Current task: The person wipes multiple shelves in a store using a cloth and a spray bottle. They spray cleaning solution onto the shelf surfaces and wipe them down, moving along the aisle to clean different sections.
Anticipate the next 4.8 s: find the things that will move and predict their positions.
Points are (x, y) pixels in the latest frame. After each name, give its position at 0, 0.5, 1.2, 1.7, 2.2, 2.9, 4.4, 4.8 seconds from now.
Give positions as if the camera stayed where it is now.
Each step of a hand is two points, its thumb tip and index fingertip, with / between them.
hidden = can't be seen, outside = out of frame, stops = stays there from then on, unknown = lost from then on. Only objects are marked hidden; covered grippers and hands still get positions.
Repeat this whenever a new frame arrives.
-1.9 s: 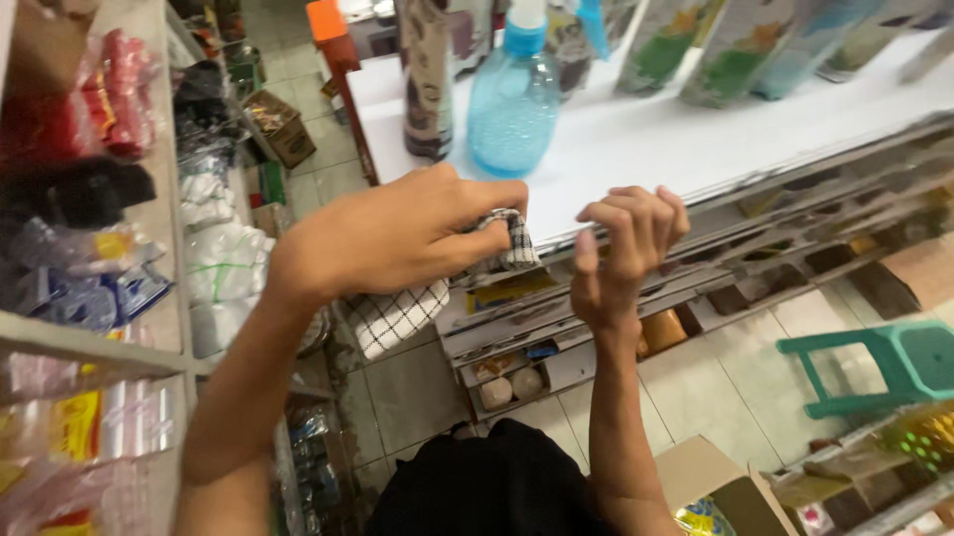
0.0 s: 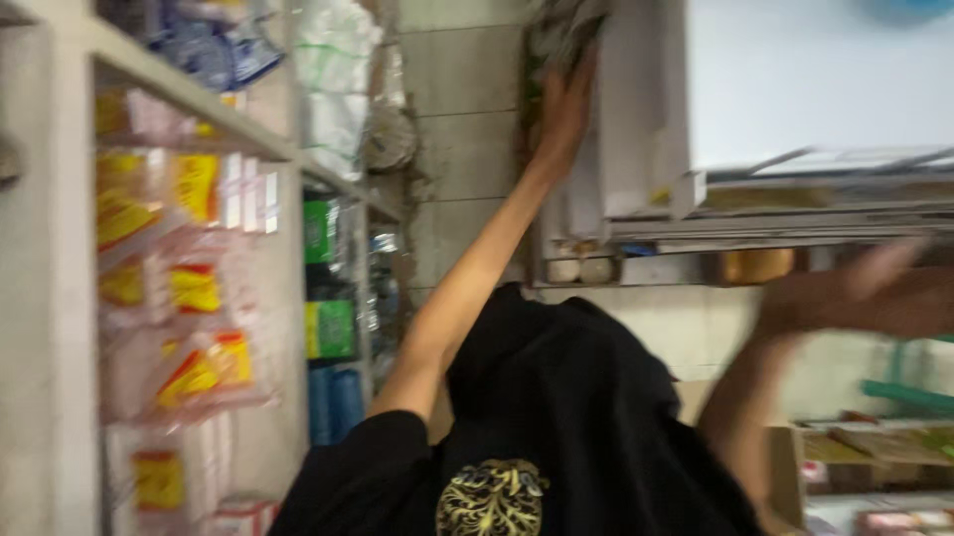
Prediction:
white checkered cloth: (568, 33) (565, 15) (564, 21) (556, 193) (541, 233) (647, 332) outside (723, 504)
left hand: (578, 56)/(578, 40) (591, 50)/(599, 61) (587, 52)/(588, 25) (572, 225)/(583, 208) (553, 257)/(563, 233) (664, 347)/(658, 316) (735, 512)/(725, 501) (742, 493)/(729, 458)

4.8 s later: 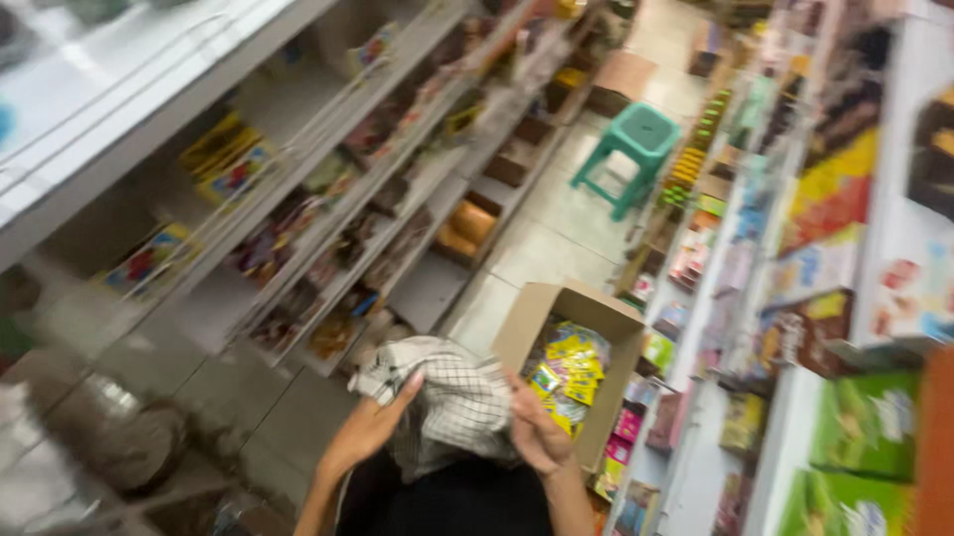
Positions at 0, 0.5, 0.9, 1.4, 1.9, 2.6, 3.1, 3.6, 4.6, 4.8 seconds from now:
white checkered cloth: (444, 396) (366, 361) (386, 400) (367, 404) (434, 404) (406, 417) (401, 408) (466, 388) (479, 381) (436, 382)
left hand: (416, 380)/(417, 369) (263, 383)/(284, 379) (280, 394)/(307, 369) (222, 436)/(230, 393) (399, 434)/(346, 382) (335, 400)/(332, 400) (305, 430)/(293, 401) (405, 362)/(411, 355) (382, 385)/(381, 363) (334, 400)/(326, 387)
right hand: (520, 399)/(507, 365) (494, 392)/(490, 343) (492, 375)/(474, 355) (515, 394)/(495, 376) (447, 393)/(435, 390) (480, 422)/(480, 411) (500, 377)/(509, 374) (513, 411)/(511, 391) (577, 384)/(563, 365) (539, 363)/(528, 352)

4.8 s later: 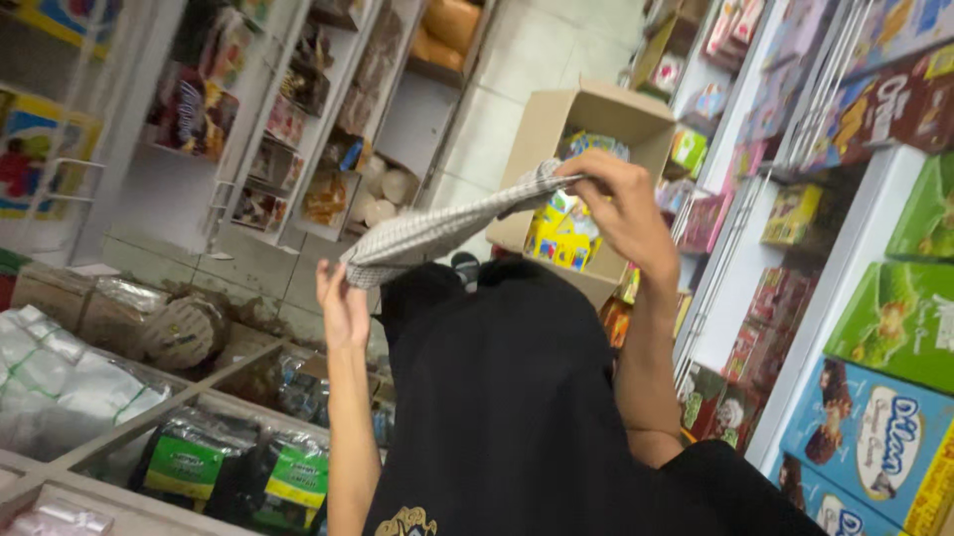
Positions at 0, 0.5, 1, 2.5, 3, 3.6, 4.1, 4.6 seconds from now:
white checkered cloth: (452, 226) (365, 189) (320, 198) hidden (602, 197) (583, 261) (563, 210) (485, 219)
left hand: (342, 264)/(328, 251) (250, 321)/(200, 324) (170, 388)/(152, 384) (430, 266)/(437, 246) (534, 250)/(520, 186) (544, 249)/(546, 200) (453, 289)/(435, 264) (399, 281)/(425, 284)
right hand: (580, 183)/(565, 172) (471, 98)/(451, 72) (392, 60)/(390, 44) unknown

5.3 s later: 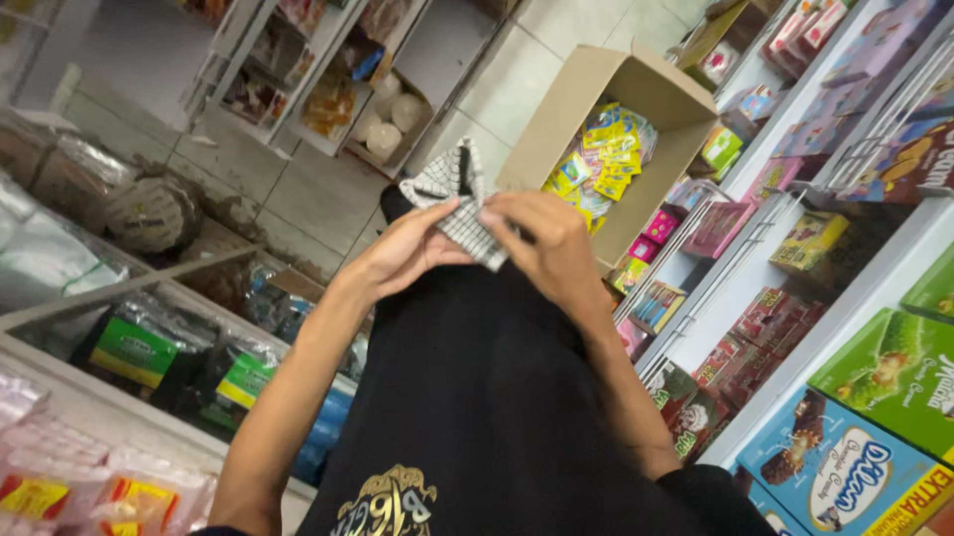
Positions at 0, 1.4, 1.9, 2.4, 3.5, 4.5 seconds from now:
white checkered cloth: (459, 201) (390, 168) (314, 202) (191, 153) outside outside
left hand: (450, 201)/(481, 211) (304, 183)/(285, 162) (156, 256)/(128, 249) (83, 207)/(17, 208) (55, 128)/(28, 102) (162, 7)/outside
right hand: (489, 222)/(493, 208) (487, 164)/(475, 147) (394, 209)/(375, 152) (253, 92)/(159, 107) (265, 33)/(274, 9) outside

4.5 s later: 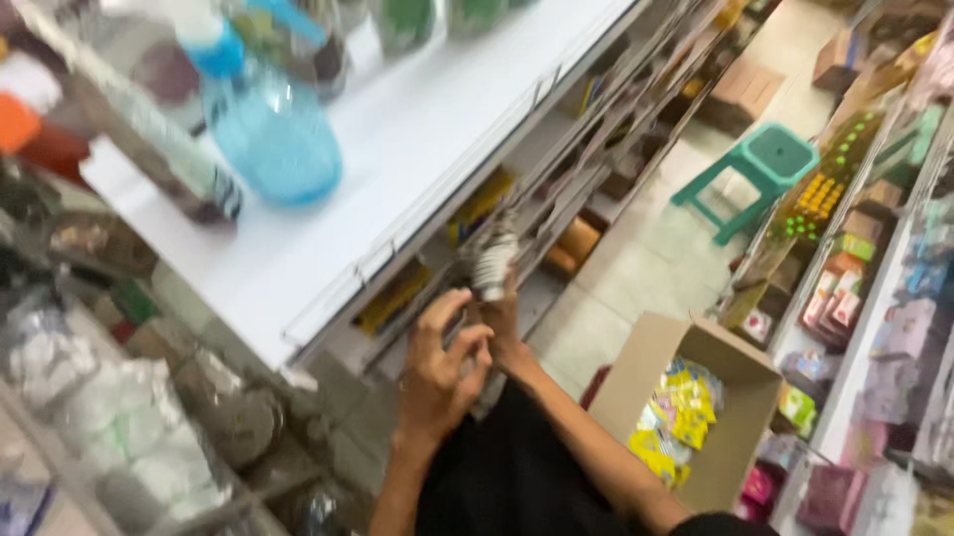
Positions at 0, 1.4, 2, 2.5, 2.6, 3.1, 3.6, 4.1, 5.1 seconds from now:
white checkered cloth: (490, 261) (665, 68) (681, 55) (599, 137) (597, 148) (463, 300) (415, 385) (511, 288) (428, 349)
left hand: (486, 344)/(484, 330) (565, 178)/(563, 186) (577, 166)/(565, 173) (581, 210)/(580, 196) (579, 261)/(578, 254) (414, 405)/(414, 395) (420, 419)/(406, 409) (442, 376)/(416, 351) (417, 374)/(392, 354)
right hand: (470, 290)/(487, 262) (650, 90)/(648, 76) (664, 60)/(660, 67) (568, 153)/(590, 141) (567, 152)/(596, 148) (448, 313)/(451, 306) (437, 410)/(427, 381) (504, 297)/(526, 279) (445, 352)/(437, 319)

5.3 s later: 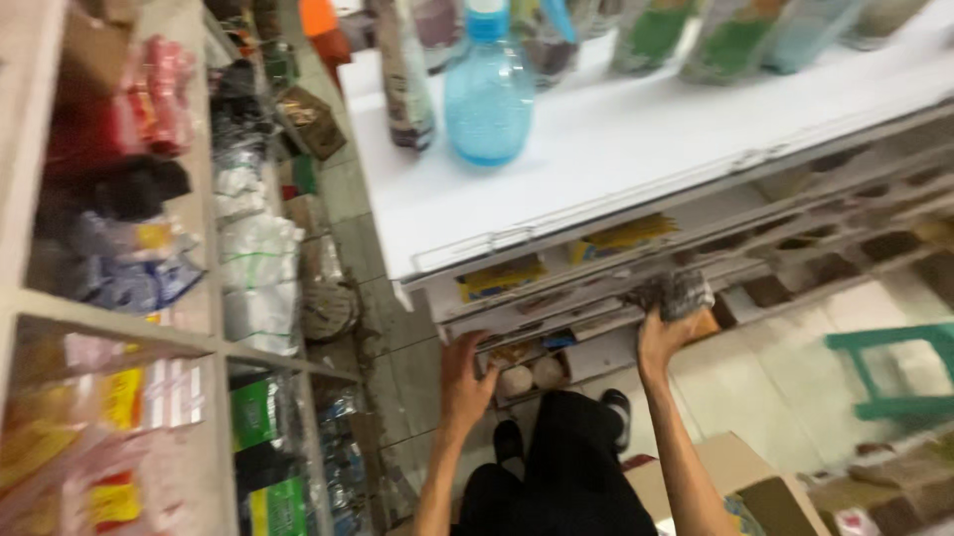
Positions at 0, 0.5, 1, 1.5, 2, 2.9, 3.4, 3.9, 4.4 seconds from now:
white checkered cloth: (671, 295) (586, 321) (793, 266) (704, 304) (825, 256) (614, 318) (659, 297) (619, 325) (864, 240)
left hand: (495, 363)/(482, 332) (576, 355)/(554, 320) (723, 315)/(735, 301) (735, 302)/(737, 291) (614, 329)/(594, 299) (605, 333)/(597, 297) (601, 343)/(599, 301) (630, 334)/(629, 310) (784, 303)/(791, 290)
right hand: (656, 297)/(679, 285) (589, 331)/(612, 303) (769, 274)/(797, 262) (686, 304)/(680, 314) (820, 258)/(821, 245) (606, 335)/(605, 317) (664, 291)/(664, 281) (598, 327)/(604, 310) (866, 228)/(885, 217)

